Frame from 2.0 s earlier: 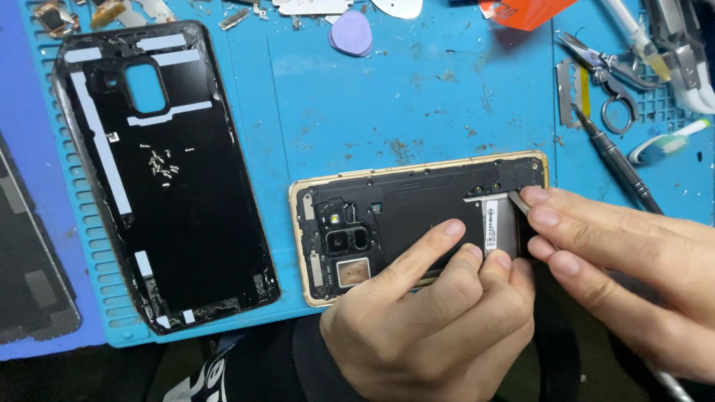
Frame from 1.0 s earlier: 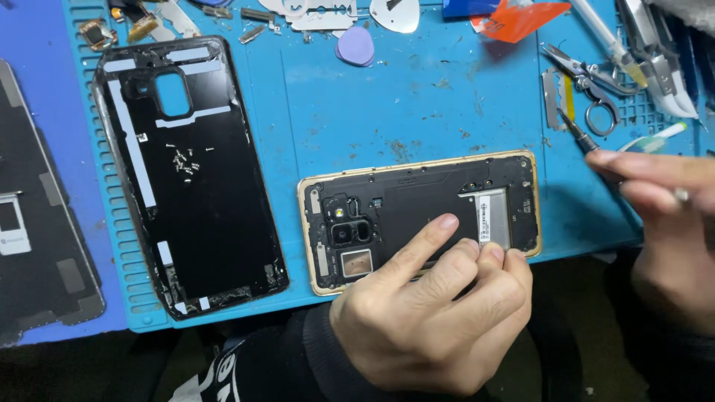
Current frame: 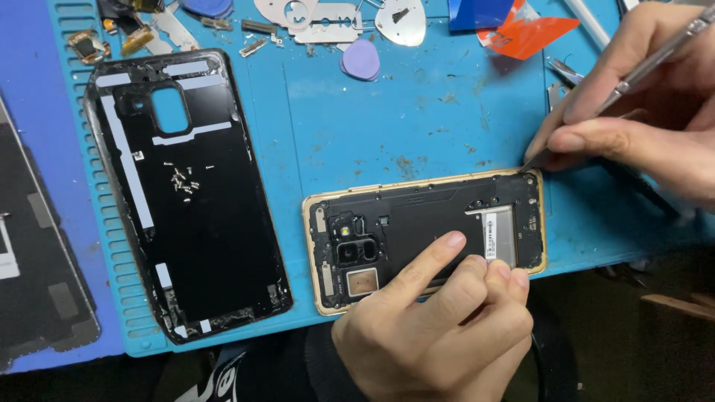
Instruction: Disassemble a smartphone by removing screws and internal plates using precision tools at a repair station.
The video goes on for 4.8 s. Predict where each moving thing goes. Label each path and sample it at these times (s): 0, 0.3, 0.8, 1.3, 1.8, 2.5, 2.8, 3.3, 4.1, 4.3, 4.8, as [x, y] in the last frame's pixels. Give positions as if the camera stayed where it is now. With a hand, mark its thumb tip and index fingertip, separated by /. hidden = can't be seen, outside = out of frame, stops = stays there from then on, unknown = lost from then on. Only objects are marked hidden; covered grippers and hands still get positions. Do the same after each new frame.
gold-framed opened smartphone: [425, 240] [429, 244] [438, 245] [454, 247] [426, 244] [423, 241] [418, 238] stops
metal pry tool with flat blade: [614, 95] [584, 104] [703, 230] [657, 288] [627, 293] [650, 261] [623, 273] [621, 274] [622, 272] [615, 279] [620, 272]
small black speaker cover plate: [527, 221] [527, 221] [527, 221] [544, 228] [524, 225] [520, 214] stops
left hand: [517, 279]/[525, 285] [515, 274]/[523, 285] [532, 311]/[551, 306] [444, 294]/[437, 244] [494, 290]/[511, 278] [492, 292]/[501, 286] [490, 285]/[501, 278] [487, 281]/[493, 278] stops
right hand: [561, 135]/[582, 108] [557, 146]/[566, 125] [665, 211]/[646, 210] [617, 282]/[645, 279] [587, 311]/[598, 298] [620, 256]/[616, 242] [586, 276]/[621, 257] [597, 284]/[624, 260] [590, 276]/[619, 257] [576, 281]/[605, 266] [584, 273]/[615, 260]

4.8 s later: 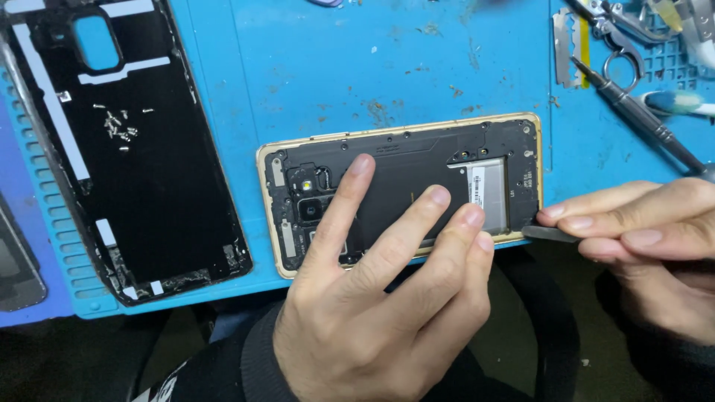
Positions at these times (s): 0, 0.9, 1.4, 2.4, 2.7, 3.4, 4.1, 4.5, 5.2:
metal pry tool with flat blade: [642, 246] [640, 249] [632, 251] [642, 248] [645, 246] [688, 218] [697, 223] [701, 210] [672, 126]
small black speaker cover plate: [523, 174] [523, 174] [523, 174] [523, 174] [523, 174] [523, 174] [523, 174] [523, 174] [532, 186]
left hand: [477, 252]/[487, 246] [479, 257]/[493, 246] [481, 254]/[491, 243] [480, 257]/[494, 248] [483, 258]/[497, 248] [559, 239]/[567, 234] [557, 235]/[561, 237] [478, 355]/[454, 340] [529, 181]/[451, 107]
right hand: [598, 247]/[637, 231] [594, 251]/[633, 232] [582, 254]/[621, 236] [597, 249]/[634, 234] [597, 246]/[640, 233] [665, 205]/[648, 200] [680, 212]/[675, 198] [674, 205]/outside [641, 123]/[610, 113]

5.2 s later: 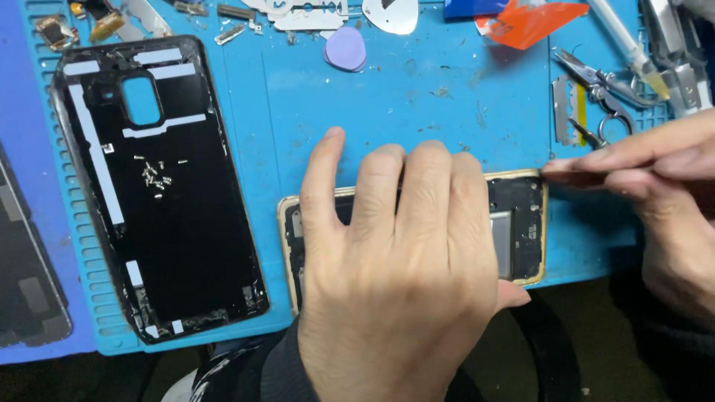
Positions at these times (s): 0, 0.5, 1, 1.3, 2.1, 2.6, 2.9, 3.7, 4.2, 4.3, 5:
gold-framed opened smartphone: [413, 240] [414, 252] [419, 245] [424, 245] [427, 236] [428, 238] [432, 238] [420, 213] [410, 211] [409, 206] [406, 197]
metal pry tool with flat blade: [648, 176] [654, 212] [655, 234] [687, 201] [682, 233] [707, 214] [696, 142] [686, 67] outside outside outside
small black speaker cover plate: [527, 229] [537, 240] [544, 237] [558, 234] [561, 227] [564, 234] [569, 236] [537, 214] [544, 220] [545, 225] [543, 207]
left hand: [525, 227]/[456, 164] [521, 227]/[483, 167] [502, 195]/[496, 170] [513, 190]/[513, 182] [520, 177]/[517, 171] [520, 194]/[528, 181] [527, 198]/[539, 194] [523, 293]/[514, 160] [555, 280]/[555, 177] [553, 272]/[569, 186] [531, 261]/[622, 92]
right hand: [621, 173]/[593, 163] [646, 202]/[645, 191] [639, 259]/[682, 233] [638, 187]/[608, 186] [695, 240]/[706, 231] [664, 213]/[662, 211] [704, 137]/[666, 157] [606, 106]/[646, 74] [672, 185]/[669, 181] [670, 190]/[701, 169] [672, 167]/outside

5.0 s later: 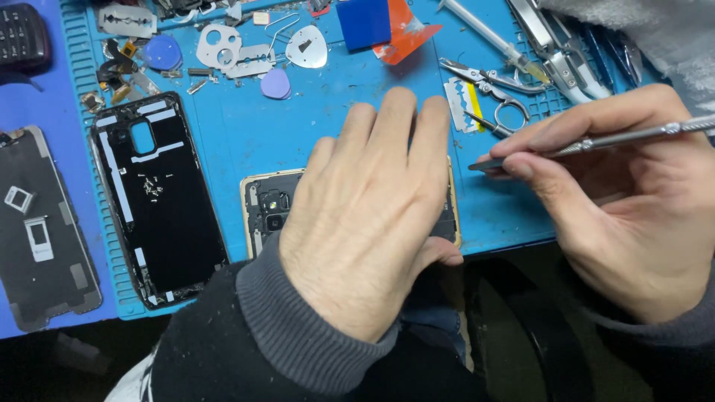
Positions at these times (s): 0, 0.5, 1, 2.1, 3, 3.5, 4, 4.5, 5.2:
gold-framed opened smartphone: [352, 212] [350, 217] [358, 223] [368, 218] [368, 213] [366, 208] [368, 207] [365, 199] [359, 231]
metal pry tool with flat blade: [592, 144] [622, 123] [582, 170] [568, 65] [539, 61] [683, 73] [530, 186] [654, 223] hidden
left hand: [439, 250]/[435, 111] [439, 259]/[414, 155] [426, 231]/[416, 154] [424, 187]/[424, 190] [437, 187]/[432, 153] [430, 237]/[436, 155] [438, 240]/[438, 164] [464, 249]/[445, 138] [330, 295]/[331, 288]
right hand: [514, 159]/[566, 124] [570, 137]/[566, 124] [532, 178]/[551, 157] [512, 119]/[527, 97] [497, 113]/[510, 92] [635, 99]/[598, 95] [532, 218]/[490, 179] [654, 235]/[645, 195] [406, 323]/[405, 311]

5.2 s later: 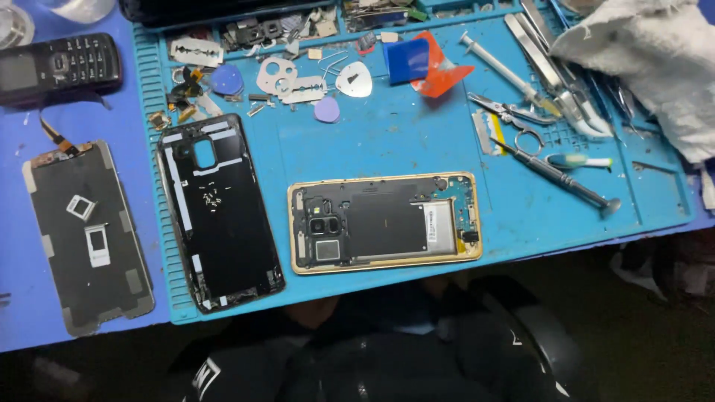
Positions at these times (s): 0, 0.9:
left hand: [342, 292]/[344, 285] [315, 382]/[322, 371]
right hand: [414, 322]/[414, 310] [623, 237]/[612, 199]

